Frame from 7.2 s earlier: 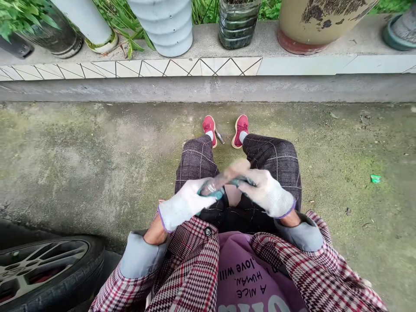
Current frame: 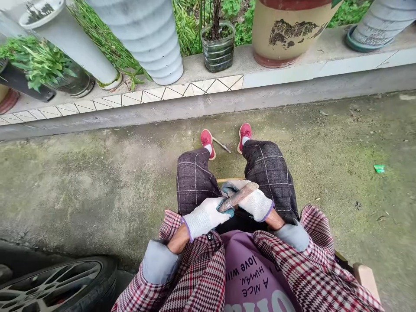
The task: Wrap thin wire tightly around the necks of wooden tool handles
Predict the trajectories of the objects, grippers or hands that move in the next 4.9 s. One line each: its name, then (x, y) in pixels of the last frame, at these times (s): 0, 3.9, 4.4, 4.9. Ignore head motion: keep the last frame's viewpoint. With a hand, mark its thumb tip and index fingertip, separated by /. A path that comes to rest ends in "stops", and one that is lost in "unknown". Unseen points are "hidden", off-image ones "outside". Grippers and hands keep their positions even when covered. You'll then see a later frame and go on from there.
wooden tool handle with wire wrapping: hidden (218, 202) (209, 180) hidden
right hand: (225, 193)/(226, 198) (220, 201)/(222, 204) (215, 200)/(212, 202) (221, 181)/(220, 184)

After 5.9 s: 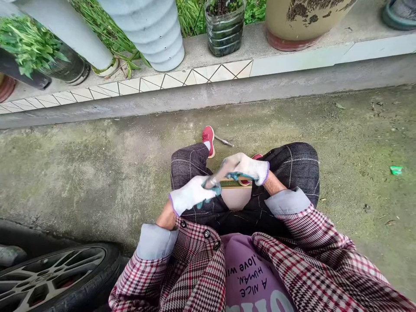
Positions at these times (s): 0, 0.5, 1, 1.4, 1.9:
right hand: (224, 173)/(224, 173) (229, 166)/(231, 170) (220, 169)/(223, 172) (224, 176)/(223, 181) (223, 170)/(222, 174)

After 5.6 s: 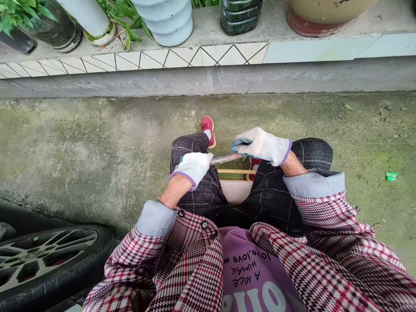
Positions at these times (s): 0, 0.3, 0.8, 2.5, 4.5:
wooden tool handle with wire wrapping: (225, 159) (206, 133) (229, 162) (227, 159) (215, 139)
thin wire: hidden (220, 136) (232, 153) (228, 148) (221, 143)
left hand: (210, 164)/(209, 164) (212, 155)/(213, 152) (212, 166)/(212, 167) (212, 166)/(211, 168) (213, 160)/(214, 158)
right hand: (236, 149)/(236, 154) (229, 146)/(228, 149) unknown

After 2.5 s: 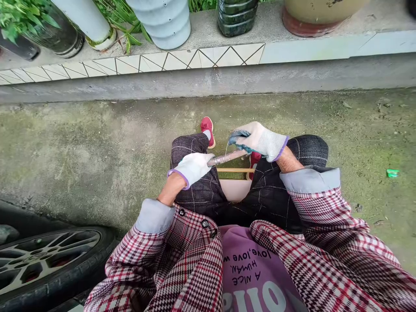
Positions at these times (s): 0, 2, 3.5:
wooden tool handle with wire wrapping: (226, 158) (214, 138) (228, 160)
thin wire: (227, 146) (220, 142) (225, 147)
left hand: (211, 165)/(210, 167) (212, 159)/(213, 157) (211, 165)/(211, 165)
right hand: (235, 142)/(233, 147) (226, 147)/(224, 148) unknown

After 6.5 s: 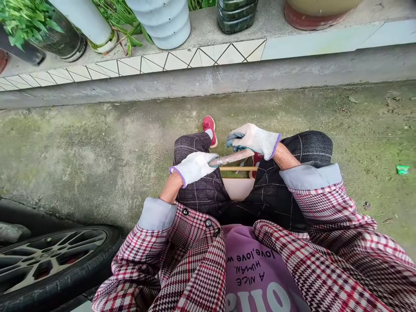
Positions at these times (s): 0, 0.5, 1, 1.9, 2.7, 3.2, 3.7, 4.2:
wooden tool handle with wire wrapping: (230, 158) (219, 154) (222, 151) (226, 152) (229, 156) (220, 138) (228, 159) hidden
thin wire: (228, 150) hidden hidden (224, 147) (226, 147) (220, 147) (227, 152) (225, 148)
left hand: (217, 166)/(215, 169) (211, 156)/(212, 154) (213, 165)/(214, 163) (215, 162)/(216, 162) (215, 165)/(213, 169) (212, 154)/(213, 153) (216, 158)/(214, 155) unknown
right hand: (231, 145)/(228, 148) (232, 153)/(230, 157) (230, 148)/(228, 151) (230, 143)/(229, 147) (233, 141)/(229, 144) (229, 152)/(224, 154) (233, 148)/(233, 152) (229, 142)/(227, 143)

